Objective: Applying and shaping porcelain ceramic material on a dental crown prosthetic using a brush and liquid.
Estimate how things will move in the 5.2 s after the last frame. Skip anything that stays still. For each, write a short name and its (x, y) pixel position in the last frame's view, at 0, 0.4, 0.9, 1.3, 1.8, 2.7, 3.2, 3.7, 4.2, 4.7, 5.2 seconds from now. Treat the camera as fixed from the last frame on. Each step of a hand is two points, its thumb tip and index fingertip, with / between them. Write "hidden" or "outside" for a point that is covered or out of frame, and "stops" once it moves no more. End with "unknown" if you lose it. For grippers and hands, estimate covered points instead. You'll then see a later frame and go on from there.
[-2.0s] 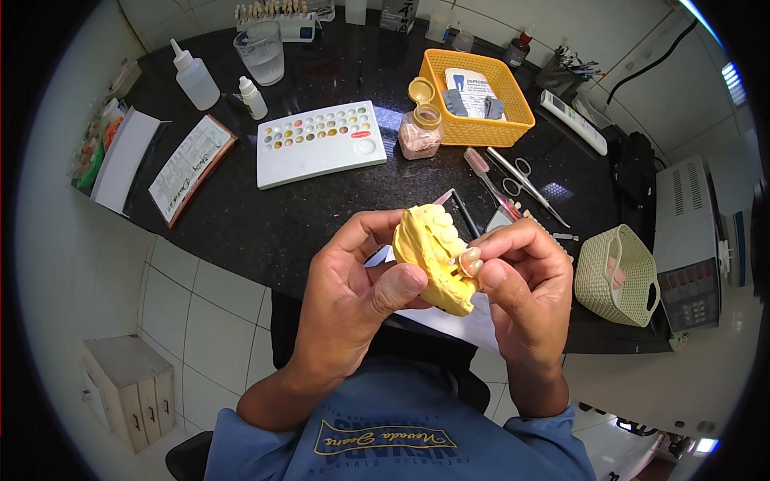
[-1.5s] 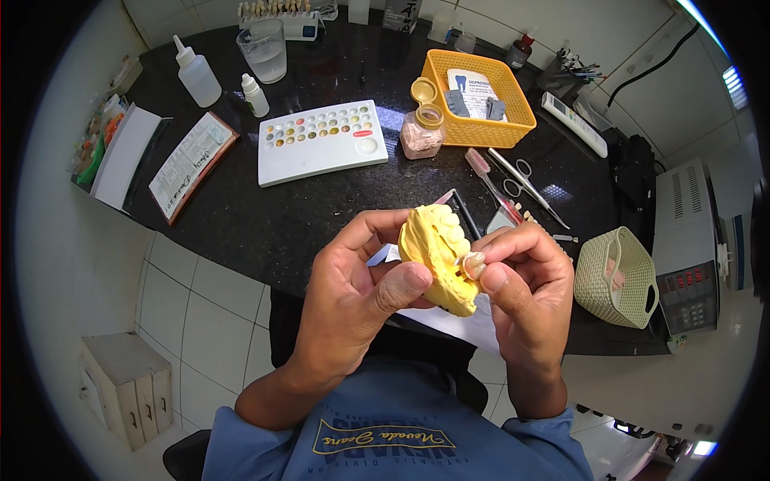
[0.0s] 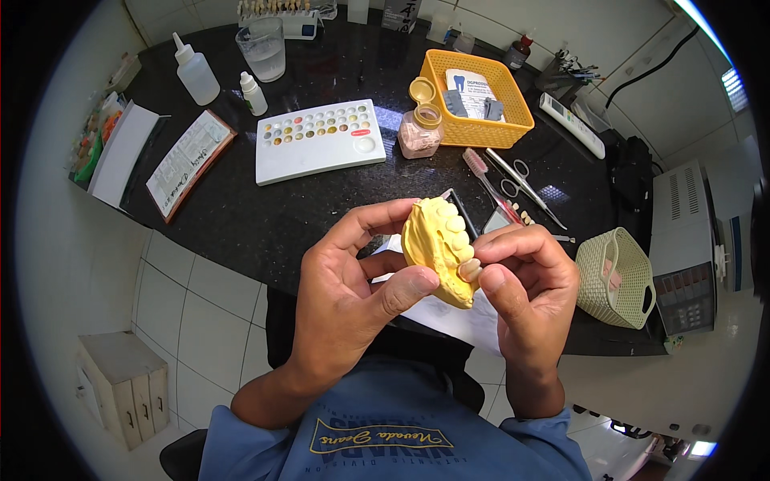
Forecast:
yellow dental cast: (438, 251) (439, 248) (439, 249) (441, 251) (443, 255) (443, 254) (451, 266) (447, 265) (443, 259) (449, 275) (450, 287)
small porcelain dental crown: (470, 271) (468, 271) (468, 269) (469, 273) (470, 272) (471, 272) (479, 274) (475, 274) (440, 287) (419, 284) (422, 294)
left hand: (439, 273)/(413, 207) (440, 277)/(407, 201) (439, 272)/(410, 205) (443, 277)/(410, 205) (450, 284)/(417, 211) (454, 284)/(421, 212) (448, 273)/(426, 227) (452, 282)/(424, 231) (417, 264)/(429, 213) (399, 259)/(438, 241) (415, 294)/(448, 253)
right hand: (481, 277)/(487, 251) (478, 282)/(481, 256) (485, 275)/(484, 256) (478, 280)/(483, 259) (474, 279)/(481, 268) (479, 273)/(484, 263) (495, 281)/(493, 272) (486, 281)/(486, 273) (453, 336)/(507, 244) (419, 317)/(483, 236) (424, 319)/(485, 262)

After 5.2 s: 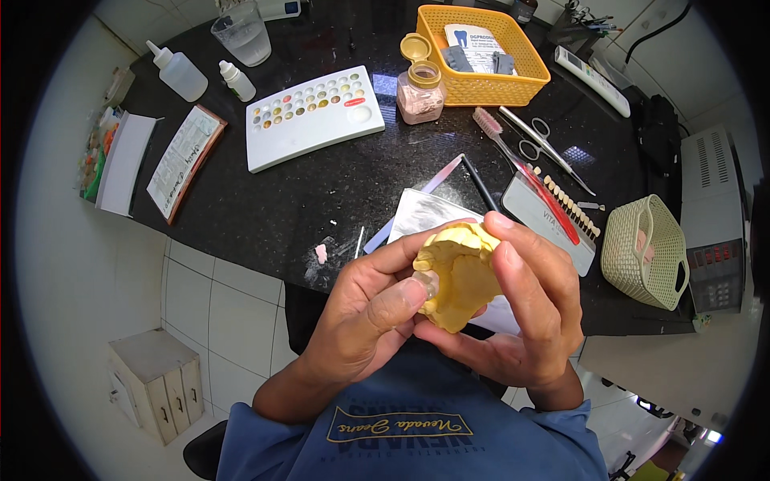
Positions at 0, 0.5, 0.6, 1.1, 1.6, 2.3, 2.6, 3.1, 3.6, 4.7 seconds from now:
yellow dental cast: (458, 274) (448, 274) (442, 273) (447, 271) (456, 278) (444, 297) (453, 312) (457, 319) (463, 316) (462, 324)
small porcelain dental crown: (426, 284) (418, 282) (415, 281) (424, 277) (427, 294) (472, 297) (474, 304) (476, 303) hidden hidden
left hand: (416, 285)/(459, 231) (395, 286)/(445, 230) (397, 279)/(444, 232) (409, 264)/(455, 249) (387, 251)/(449, 242) (458, 341)/(417, 272) (452, 347)/(438, 334) (465, 355)/(467, 322) (471, 341)/(485, 351) (475, 351)/(480, 380)
right hand: (432, 309)/(495, 247) (417, 319)/(491, 244) (417, 320)/(484, 241) (414, 343)/(472, 211) (439, 365)/(481, 210) (484, 338)/(513, 225) (480, 313)/(483, 245) (475, 309)/(478, 249) (469, 308)/(478, 256) (467, 318)/(475, 258)

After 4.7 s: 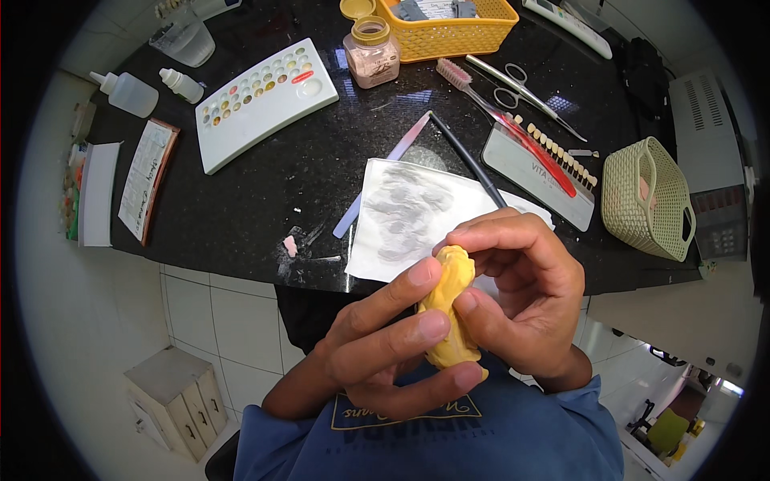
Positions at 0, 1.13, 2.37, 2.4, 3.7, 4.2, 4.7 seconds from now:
yellow dental cast: (451, 307) (438, 308) (416, 242) (415, 242) (424, 256) stops
small porcelain dental crown: hidden (453, 286) (453, 255) (452, 257) (458, 270) stops
left hand: (472, 332)/(477, 373) (463, 336)/(454, 363) (420, 278)/(396, 193) (420, 279)/(398, 194) (430, 294)/(404, 209) stops
right hand: (457, 299)/(455, 228) (456, 286)/(460, 272) (469, 287)/(474, 228) (472, 282)/(476, 228) (473, 274)/(464, 258) (472, 275)/(465, 255) (463, 275)/(467, 247)

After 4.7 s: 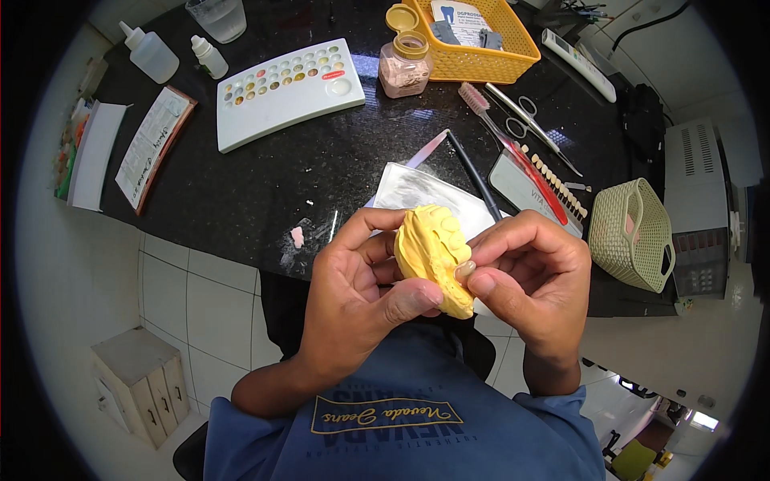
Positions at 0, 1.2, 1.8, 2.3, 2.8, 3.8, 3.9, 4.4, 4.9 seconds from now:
yellow dental cast: (433, 259) (433, 258) (433, 257) (311, 221) (257, 188) stops
small porcelain dental crown: (466, 272) hidden (473, 266) (507, 242) (516, 249) (507, 233) (505, 232) (476, 234) (470, 231)
left hand: (439, 290)/(417, 216) (440, 290)/(418, 217) (438, 285)/(416, 216) (334, 251)/(268, 168) (263, 215)/(220, 164) (262, 210)/(224, 181) (261, 213)/(224, 181) (264, 221)/(237, 181) (455, 230)/(458, 215)

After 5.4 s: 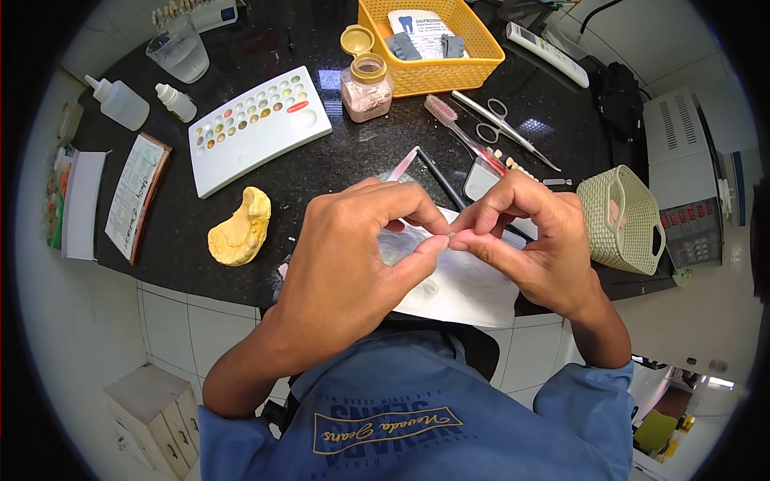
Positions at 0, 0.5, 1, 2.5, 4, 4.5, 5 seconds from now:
small porcelain dental crown: (449, 239) (381, 205) (331, 248) (398, 288) (409, 273) stops
black ceramic brush: (446, 184) (453, 193) (543, 190) (508, 295) (474, 328) stops
left hand: (431, 245)/(434, 230) (354, 209)/(380, 176) (311, 261)/(328, 221) (387, 300)/(380, 290) (404, 286)/(393, 280) stops
right hand: (462, 240)/(481, 224) (491, 241)/(495, 225) (552, 184)/(557, 164) (504, 296)/(510, 286) (459, 344)/(479, 325) stops

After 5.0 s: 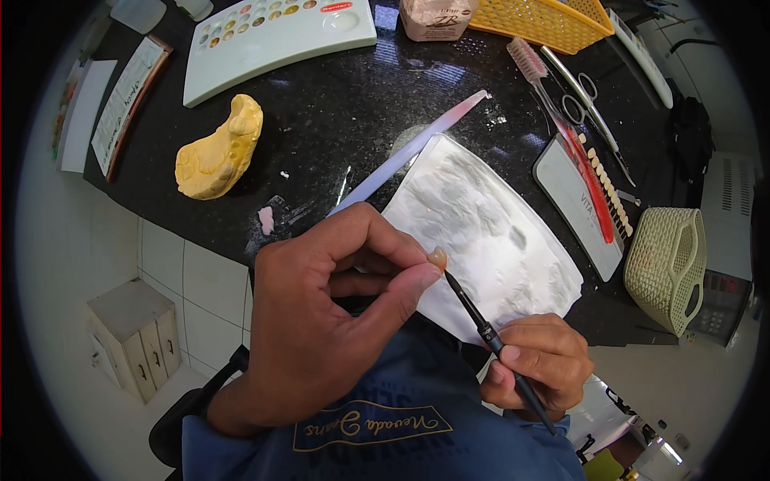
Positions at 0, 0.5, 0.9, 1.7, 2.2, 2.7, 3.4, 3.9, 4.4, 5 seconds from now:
small porcelain dental crown: (438, 259) (436, 258) (434, 268) (364, 280) (410, 287) (414, 282) (406, 277) (414, 281) (414, 282) (402, 288)
black ceramic brush: (499, 350) (499, 349) (596, 347) (500, 325) (529, 331) (567, 335) (533, 361) (495, 357) (495, 356) (525, 338)
stained white paper tissue: (479, 239) (479, 239) (479, 239) (479, 248) (452, 250) (466, 269) (537, 211) stops
left hand: (428, 274)/(416, 263) (426, 274)/(414, 263) (419, 284)/(410, 255) (340, 289)/(348, 250) (396, 308)/(392, 263) (401, 308)/(394, 248) (392, 290)/(390, 256) (396, 300)/(396, 260) (400, 301)/(397, 258) (391, 297)/(383, 260)
right hand: (475, 360)/(507, 350) (476, 358)/(508, 349) (563, 382)/(599, 347) (449, 316)/(457, 287) (452, 328)/(462, 297) (513, 313)/(532, 272) (510, 365)/(530, 320) (468, 367)/(494, 355) (465, 363)/(496, 349) (480, 356)/(520, 344)

